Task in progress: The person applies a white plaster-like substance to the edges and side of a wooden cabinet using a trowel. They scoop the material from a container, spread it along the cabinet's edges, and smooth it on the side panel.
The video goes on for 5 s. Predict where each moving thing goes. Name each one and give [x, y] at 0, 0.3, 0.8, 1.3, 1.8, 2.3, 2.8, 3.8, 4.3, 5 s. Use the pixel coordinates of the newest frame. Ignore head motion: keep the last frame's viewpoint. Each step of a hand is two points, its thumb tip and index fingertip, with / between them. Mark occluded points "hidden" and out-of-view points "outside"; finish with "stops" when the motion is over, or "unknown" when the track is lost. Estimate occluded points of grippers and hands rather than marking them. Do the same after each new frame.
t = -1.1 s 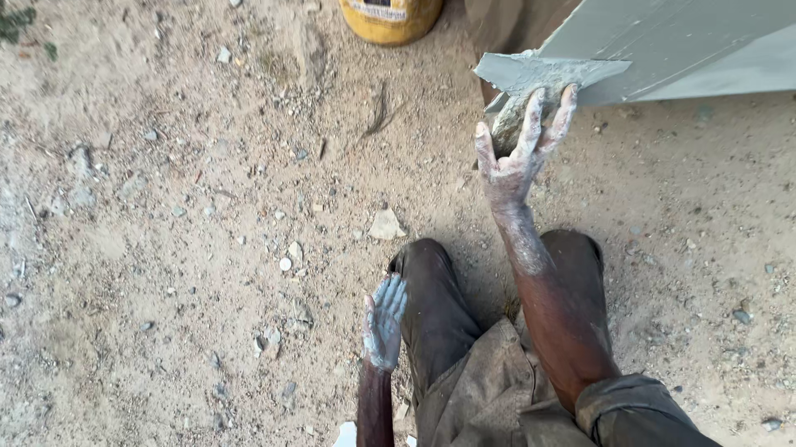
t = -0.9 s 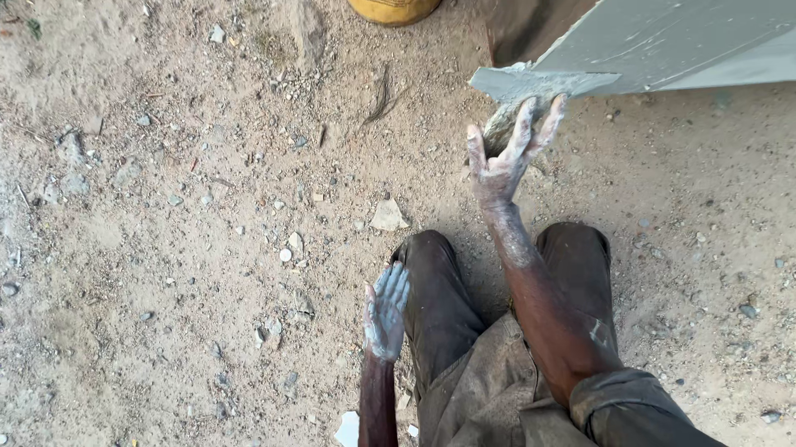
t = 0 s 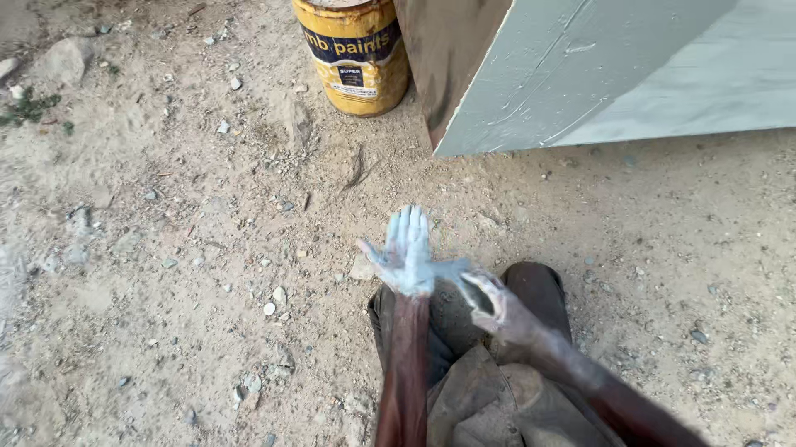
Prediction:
plaster-coated T-shaped trowel: [455, 276] [512, 232] [502, 222] [470, 181] outside [555, 210] outside [552, 212] outside outside
left hand: [360, 240]/[398, 205] [365, 232]/[397, 205] [340, 257]/[383, 224] [340, 294]/[373, 260] [361, 248]/[399, 219] [402, 173]/[461, 148] [392, 201]/[433, 182] [369, 186]/[426, 151] [379, 215]/[423, 194] [380, 233]/[418, 218]
right hand: [470, 314]/[465, 269] [522, 257]/[496, 235] [525, 251]/[508, 216] [498, 182]/[467, 182] outside [579, 219]/[531, 203] outside [569, 214]/[537, 212] outside outside

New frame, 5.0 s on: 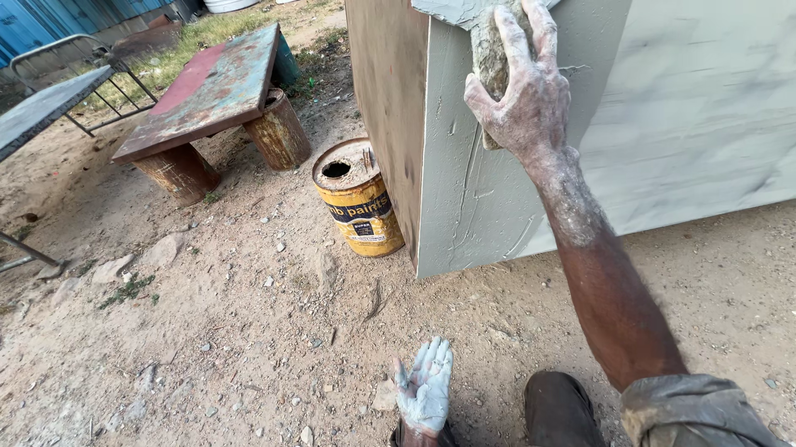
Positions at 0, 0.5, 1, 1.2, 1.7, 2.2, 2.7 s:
plaster-coated T-shaped trowel: [491, 27] [506, 212] [444, 344] [476, 343] [493, 39] [486, 43] [480, 166]
left hand: [392, 359]/[428, 341] [395, 272]/[426, 252] [388, 307]/[420, 280] [360, 322]/[403, 283] [374, 352]/[410, 329] [383, 372]/[419, 352] [419, 379]/[450, 365]
right hand: [475, 84]/[510, 17] [512, 242]/[506, 203] [470, 391]/[453, 338] [494, 380]/[477, 333] [479, 97]/[514, 30] [469, 79]/[507, 16] [470, 204]/[493, 158]

